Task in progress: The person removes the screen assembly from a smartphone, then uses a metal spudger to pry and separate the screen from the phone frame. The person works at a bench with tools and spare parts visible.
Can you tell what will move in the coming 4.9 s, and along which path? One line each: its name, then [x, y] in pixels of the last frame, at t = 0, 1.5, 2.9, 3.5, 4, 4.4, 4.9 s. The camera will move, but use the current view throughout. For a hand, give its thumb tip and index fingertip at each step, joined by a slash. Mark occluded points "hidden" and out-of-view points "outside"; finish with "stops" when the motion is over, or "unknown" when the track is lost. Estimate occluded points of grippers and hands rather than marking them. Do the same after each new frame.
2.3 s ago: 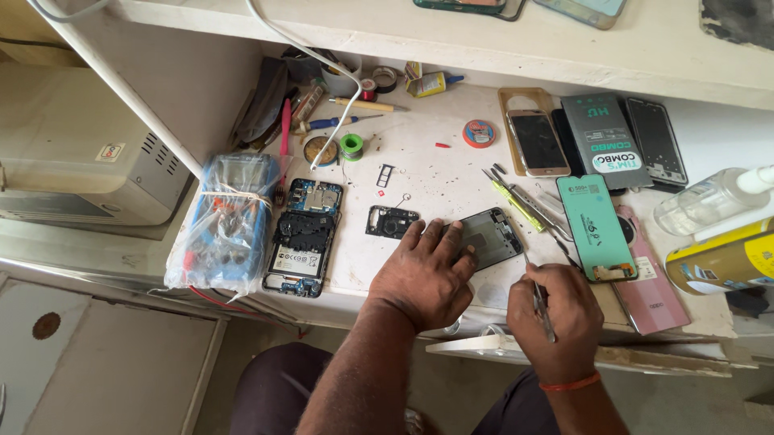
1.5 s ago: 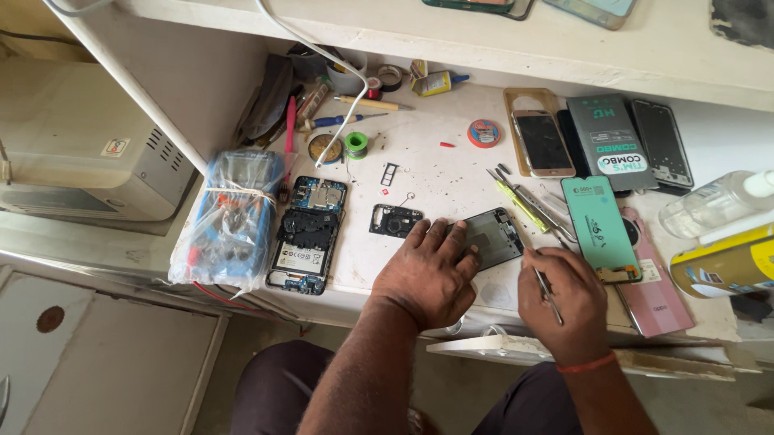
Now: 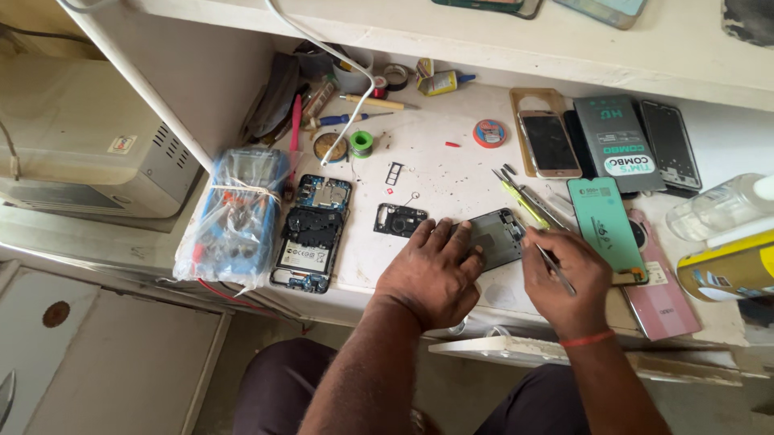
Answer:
metal tweezers: [549, 262] [519, 259] [503, 334] [540, 347] [573, 309] stops
left hand: [471, 283]/[474, 247] [471, 291]/[472, 255] [473, 311]/[482, 243] [466, 289]/[473, 250] stops
right hand: [526, 239]/[531, 231] [519, 252]/[506, 248] [494, 331]/[469, 297] [563, 342]/[518, 294] [547, 287]/[554, 273] [548, 291]/[557, 270] [549, 288]/[555, 266]

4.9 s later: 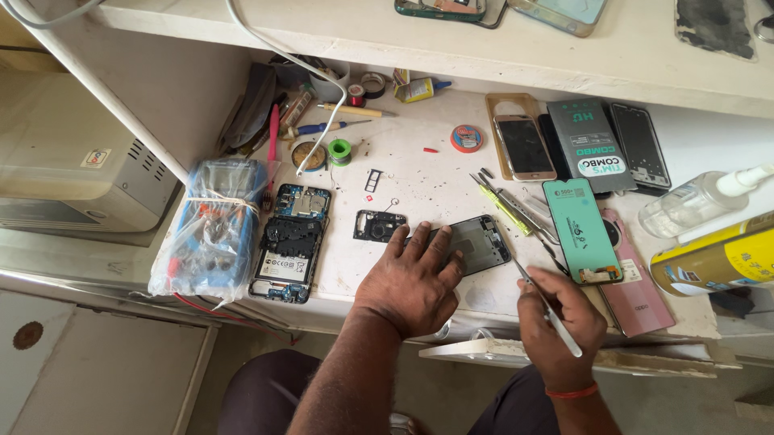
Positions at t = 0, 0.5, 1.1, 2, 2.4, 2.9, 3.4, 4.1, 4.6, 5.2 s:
metal tweezers: [548, 308] [555, 304] [545, 307] [540, 299] [541, 300] [545, 295] [541, 292] [528, 265] [537, 284] [540, 281]
right hand: [530, 288]/[534, 267] [531, 286]/[533, 271] [524, 285]/[527, 273] [517, 272]/[520, 262] [517, 277]/[521, 265] [520, 271]/[525, 264] [515, 269]/[520, 259] [505, 244]/[508, 235] [513, 259]/[516, 252] [514, 259]/[517, 248]

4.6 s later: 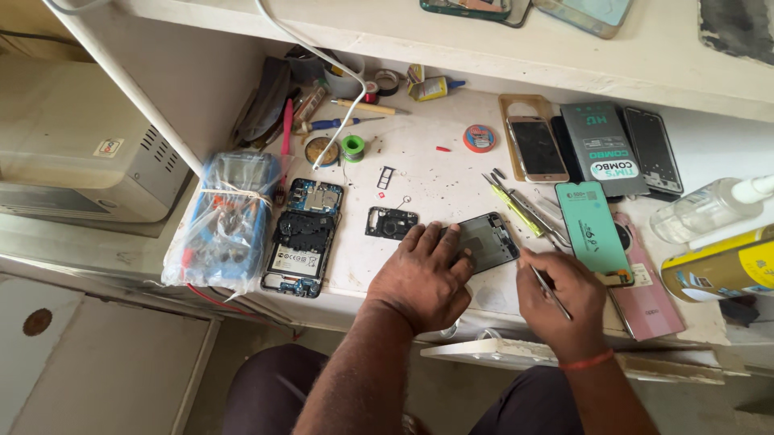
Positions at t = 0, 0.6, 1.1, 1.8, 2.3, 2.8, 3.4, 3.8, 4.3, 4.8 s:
metal tweezers: [547, 286] [550, 283] [550, 260] [571, 276] [535, 246] [532, 244] [534, 244] [539, 244] [545, 267] [543, 259]
right hand: [523, 261]/[527, 253] [524, 260]/[528, 250] [521, 241]/[523, 234] [539, 265]/[544, 248] [511, 234]/[510, 221] [507, 235]/[508, 223] [508, 233]/[506, 222] [517, 230]/[517, 219] [524, 241]/[524, 235] [519, 240]/[521, 228]

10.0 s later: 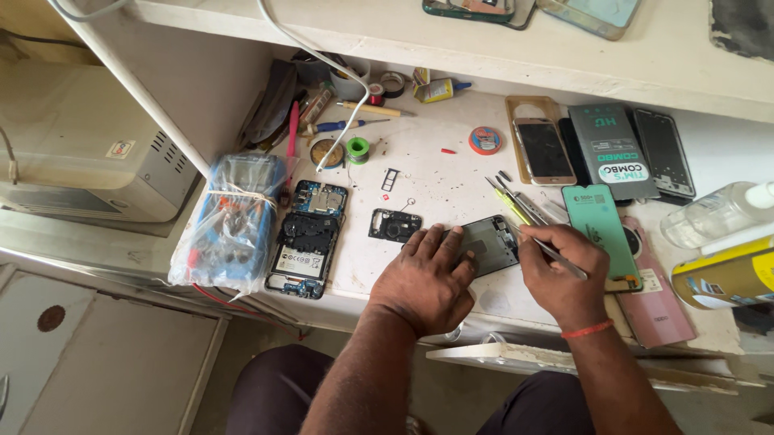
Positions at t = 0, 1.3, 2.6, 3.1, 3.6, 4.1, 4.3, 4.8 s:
metal tweezers: [554, 254] [587, 294] [586, 240] [589, 240] [588, 238] [584, 237] [580, 235] [589, 240]
right hand: [527, 236]/[527, 227] [560, 277]/[560, 261] [545, 247]/[543, 249] stops

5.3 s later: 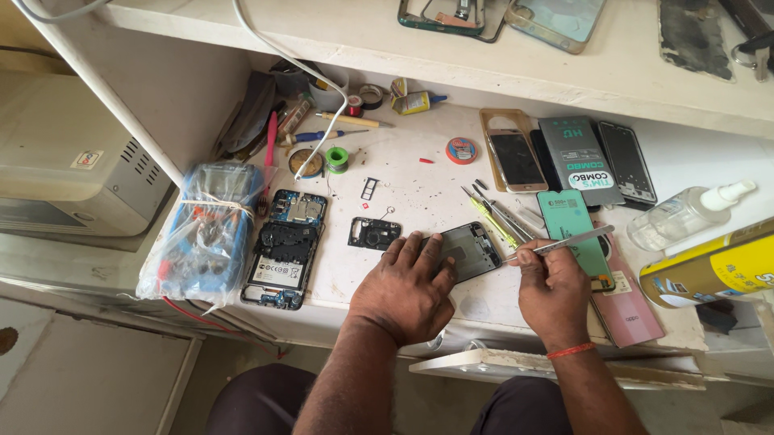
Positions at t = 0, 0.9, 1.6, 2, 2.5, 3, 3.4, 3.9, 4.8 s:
metal tweezers: [560, 244] [556, 245] [554, 245] [558, 249] [555, 253] [554, 253] [547, 258] [543, 290] [537, 265]
right hand: [523, 251]/[523, 251] [520, 252]/[521, 252] [521, 252]/[522, 251] [521, 253]/[523, 253] [523, 254]/[521, 253] [520, 255]/[520, 253] [515, 255]/[515, 249] [510, 268]/[515, 257] [508, 250]/[513, 233]

